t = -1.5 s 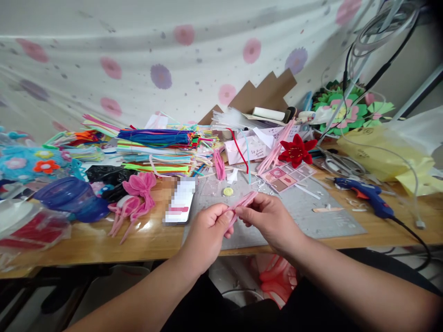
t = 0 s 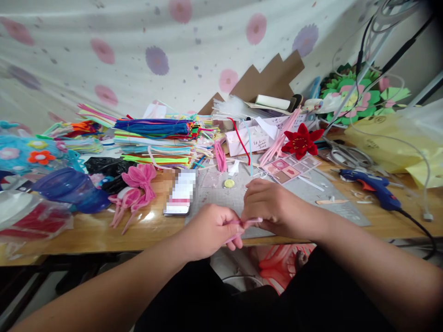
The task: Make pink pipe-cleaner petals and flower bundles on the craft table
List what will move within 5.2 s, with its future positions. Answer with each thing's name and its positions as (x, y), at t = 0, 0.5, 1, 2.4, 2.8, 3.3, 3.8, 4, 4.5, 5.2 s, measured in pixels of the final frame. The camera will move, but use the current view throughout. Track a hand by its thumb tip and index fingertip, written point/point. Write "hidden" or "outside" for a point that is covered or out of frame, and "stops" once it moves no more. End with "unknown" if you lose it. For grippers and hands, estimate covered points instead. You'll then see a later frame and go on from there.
pink pipe-cleaner petal: (233, 235) (251, 235) (230, 223) (227, 216) (217, 229) (214, 200) (216, 193) (220, 198) (209, 190) (210, 196)
left hand: (245, 227)/(243, 240) (258, 242)/(256, 260) (238, 214)/(242, 230) (233, 204)/(234, 215) (227, 212)/(233, 216) (226, 198)/(224, 198) (234, 195)/(234, 196) (238, 202)/(238, 205) (227, 190)/(224, 190) (225, 194)/(226, 192)
right hand: (246, 224)/(248, 229) (248, 233)/(251, 233) (235, 211)/(239, 212) (241, 210)/(237, 220) (243, 221)/(236, 224) (243, 221)/(236, 221) (241, 205)/(242, 208) (241, 211)/(249, 212) (244, 209)/(237, 197) (235, 204)/(230, 197)

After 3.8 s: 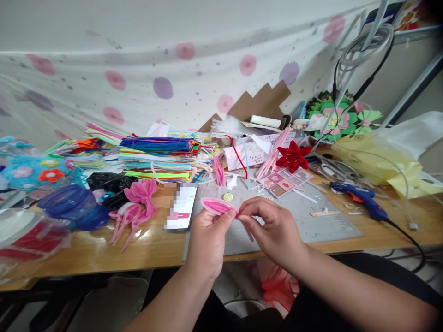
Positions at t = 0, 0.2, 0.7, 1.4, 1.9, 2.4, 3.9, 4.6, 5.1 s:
pink pipe-cleaner petal: (218, 207) (222, 211) (212, 205) (212, 210) (223, 220) (218, 210) (224, 213) (242, 229) (240, 218)
left hand: (235, 209)/(234, 210) (238, 215)/(239, 218) (228, 204)/(225, 204) (226, 207)/(227, 206) (234, 220)/(234, 225) (231, 213)/(230, 218) (237, 222)/(240, 221) (240, 223)/(236, 236) (245, 227)/(247, 233)
right hand: (241, 218)/(242, 221) (242, 223)/(249, 224) (244, 221)/(237, 211) (235, 217)/(231, 210) (234, 226)/(236, 227) (235, 226)/(236, 229) (233, 238)/(234, 229) (237, 219)/(244, 224) (237, 222)/(243, 222)

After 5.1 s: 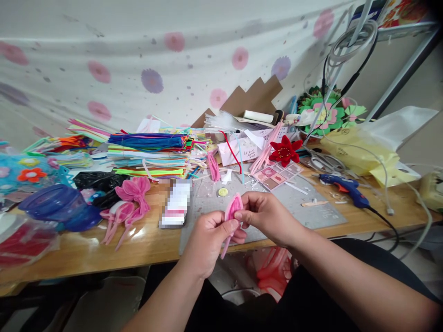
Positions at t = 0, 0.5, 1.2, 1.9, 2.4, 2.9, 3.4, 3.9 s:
pink pipe-cleaner petal: (234, 211) (237, 208) (241, 215) (243, 221) (244, 221) (243, 222) (240, 216) (240, 224)
left hand: (239, 219)/(241, 224) (242, 219)/(244, 228) (239, 229)/(244, 241) (240, 234)/(244, 248) (239, 236)/(245, 249) (241, 235)/(243, 252) (237, 225)/(241, 234) (236, 216)/(237, 216)
right hand: (231, 215)/(237, 214) (236, 201)/(243, 211) (231, 213)/(239, 233) (238, 203)/(244, 227) (236, 213)/(244, 236) (230, 216)/(240, 231) (238, 212)/(239, 222) (236, 226)/(238, 229)

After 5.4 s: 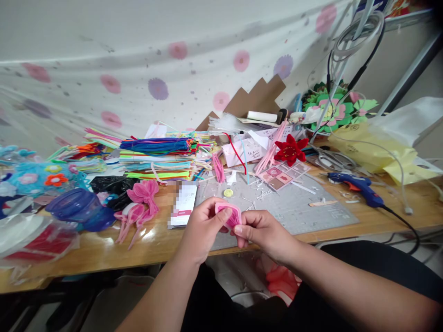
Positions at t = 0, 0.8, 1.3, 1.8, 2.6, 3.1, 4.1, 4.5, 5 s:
pink pipe-cleaner petal: (229, 217) (228, 221) (230, 218) (228, 221) (221, 225) (220, 226) (223, 227) (221, 234) (223, 217)
left hand: (232, 211)/(231, 213) (231, 218)/(232, 212) (222, 212)/(223, 206) (223, 208)/(228, 210) (218, 204)/(207, 223) (217, 207)/(212, 224) (227, 208)/(223, 226) (226, 213)/(223, 233) (219, 218)/(216, 228)
right hand: (234, 229)/(240, 243) (237, 237)/(245, 252) (237, 230)/(245, 245) (234, 235)/(242, 251) (227, 236)/(236, 253) (229, 241)/(236, 259) (229, 240)/(236, 257) (228, 248)/(235, 264) (228, 232)/(236, 246)

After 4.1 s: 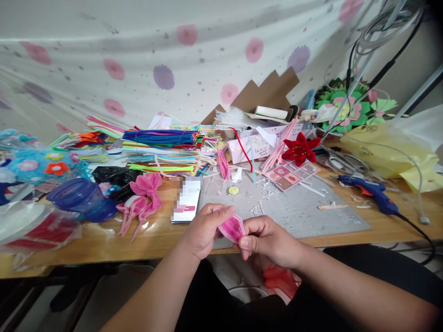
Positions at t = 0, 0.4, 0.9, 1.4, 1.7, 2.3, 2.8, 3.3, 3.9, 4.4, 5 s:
pink pipe-cleaner petal: (231, 228) (230, 235) (230, 217) (231, 220) (232, 218) (233, 217) (228, 223) (235, 220) (232, 215) (251, 215) (264, 219)
left hand: (236, 207)/(230, 226) (236, 213)/(230, 233) (227, 218)/(223, 228) (228, 224)/(230, 229) (228, 219)/(230, 224) (233, 215)/(232, 219) (233, 214)/(234, 218) (233, 211)/(231, 213) (236, 203)/(235, 207) (246, 224)/(251, 233) (257, 233)/(263, 241)
right hand: (238, 242)/(245, 259) (238, 251)/(243, 268) (237, 233)/(244, 248) (236, 235)/(242, 249) (237, 235)/(242, 249) (237, 234)/(242, 248) (236, 239)/(236, 251) (237, 216)/(243, 220) (257, 147)/(254, 157) (254, 195)/(265, 214) (257, 216)/(259, 232)

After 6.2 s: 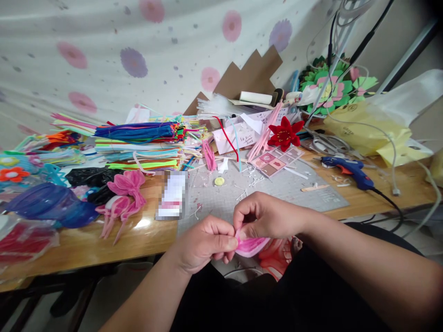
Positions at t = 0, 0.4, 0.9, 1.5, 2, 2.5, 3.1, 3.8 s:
pink pipe-cleaner petal: (251, 244) (242, 233) (242, 236) (238, 225) (228, 197) (231, 209) (241, 203) (204, 188)
left hand: (241, 241)/(232, 259) (229, 231)/(227, 239) (230, 233)/(225, 240) (229, 226)/(228, 237) (219, 214)/(223, 222) (236, 224)/(234, 232) (248, 220)/(245, 232) (208, 202)/(211, 204)
right hand: (239, 237)/(239, 238) (230, 229)/(234, 229) (233, 228)/(232, 227) (230, 213)/(232, 218) (239, 183)/(235, 188) (223, 196)/(230, 201) (230, 200)/(235, 206) (205, 212)/(210, 217)

